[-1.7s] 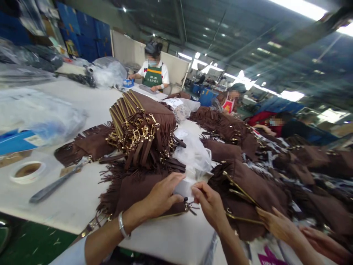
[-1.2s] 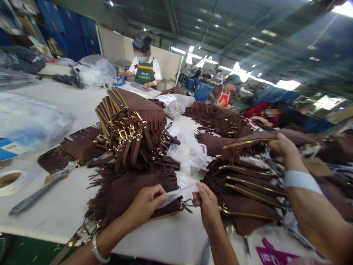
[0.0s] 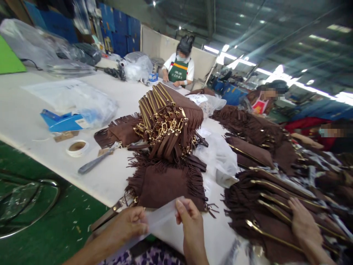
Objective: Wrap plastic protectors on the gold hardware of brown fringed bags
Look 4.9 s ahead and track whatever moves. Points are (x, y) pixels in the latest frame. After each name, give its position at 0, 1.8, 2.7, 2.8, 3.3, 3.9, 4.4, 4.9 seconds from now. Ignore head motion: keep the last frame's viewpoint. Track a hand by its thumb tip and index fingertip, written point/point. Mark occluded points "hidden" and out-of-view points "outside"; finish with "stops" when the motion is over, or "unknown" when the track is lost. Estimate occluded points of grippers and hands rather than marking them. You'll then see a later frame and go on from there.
clear plastic sleeve: (157, 217) outside (77, 255) (73, 257) outside outside outside outside
left hand: (149, 227)/(144, 227) outside (85, 241)/(85, 253) (78, 246)/(76, 257) (87, 259)/(84, 263) (61, 251)/(58, 259) (53, 247)/(53, 257) (56, 246)/(62, 249)
right hand: (179, 202)/(177, 207) (114, 236)/(119, 252) (114, 216)/(113, 214) (115, 218)/(114, 215) (116, 214)/(108, 216) (100, 219)/(92, 225) (103, 217)/(100, 223) (102, 223)/(98, 230)

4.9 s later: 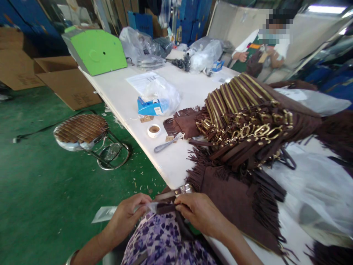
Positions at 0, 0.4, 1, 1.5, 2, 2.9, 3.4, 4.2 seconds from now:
clear plastic sleeve: (130, 211) (142, 216) (129, 234) (154, 234) (164, 229) (168, 229) (176, 227) (185, 221)
left hand: (148, 204)/(151, 208) (155, 214)/(158, 212) (165, 216)/(162, 220) (180, 211)/(175, 214) (189, 206)/(185, 207) (194, 210)/(190, 195) (204, 206)/(197, 195) (208, 201)/(203, 199)
right hand: (179, 206)/(176, 210) (178, 206)/(174, 209) (183, 205)/(179, 200) (192, 209)/(185, 208) (202, 210)/(195, 195) (202, 208)/(195, 204) (207, 208)/(200, 195) (206, 204)/(202, 204)

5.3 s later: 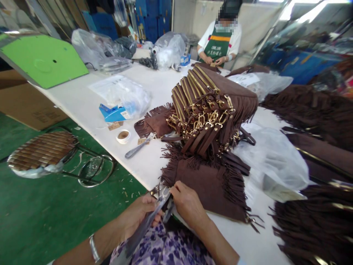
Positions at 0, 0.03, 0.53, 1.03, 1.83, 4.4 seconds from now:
clear plastic sleeve: (145, 227) (145, 227) (141, 228) (137, 230) (133, 233) hidden
left hand: (162, 204)/(158, 206) (162, 204)/(158, 206) (158, 200)/(160, 207) (156, 212)/(154, 215) (155, 217)/(153, 217) (169, 194)/(169, 191)
right hand: (175, 196)/(172, 198) (175, 197)/(172, 199) (156, 209)/(156, 219) (154, 216)/(152, 225) (163, 212)/(158, 218) unknown

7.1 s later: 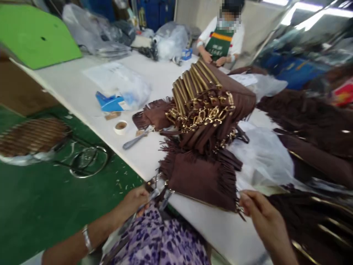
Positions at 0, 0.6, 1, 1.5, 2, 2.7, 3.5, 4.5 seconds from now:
clear plastic sleeve: (138, 213) (128, 221) (128, 221) (135, 215) (138, 211) (137, 216) (136, 222) (126, 222)
left hand: (148, 199)/(145, 205) (147, 197)/(146, 201) (147, 198)/(145, 203) (148, 198)/(145, 203) (148, 190)/(147, 202) (148, 198)/(154, 202) (150, 199)/(152, 202) (148, 201)/(148, 205)
right hand: (238, 197)/(236, 199) (150, 200)/(145, 206) (151, 200)/(144, 204) (151, 198)/(155, 185) (153, 195)/(159, 186) (151, 194)/(157, 186) (152, 197)/(155, 191) (151, 199)/(149, 195)

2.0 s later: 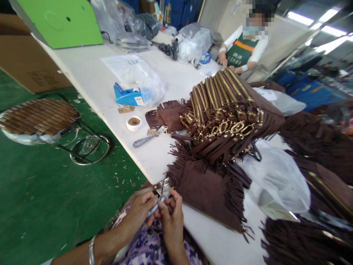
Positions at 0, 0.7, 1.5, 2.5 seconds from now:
clear plastic sleeve: (148, 216) (146, 222) (145, 229) (135, 227)
left hand: (159, 196)/(157, 208) (158, 203)/(163, 209) (160, 205)/(161, 209) (160, 208)/(158, 212)
right hand: (164, 202)/(169, 192) (163, 201)/(168, 192) (164, 204)/(166, 198) (162, 206)/(160, 201)

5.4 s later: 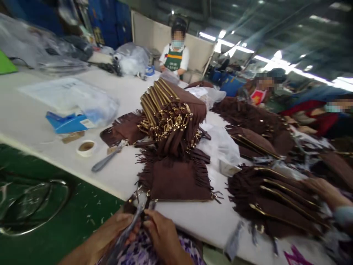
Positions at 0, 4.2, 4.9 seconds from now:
right hand: (147, 222)/(142, 212) (209, 178)/(206, 174) (175, 199)/(170, 189)

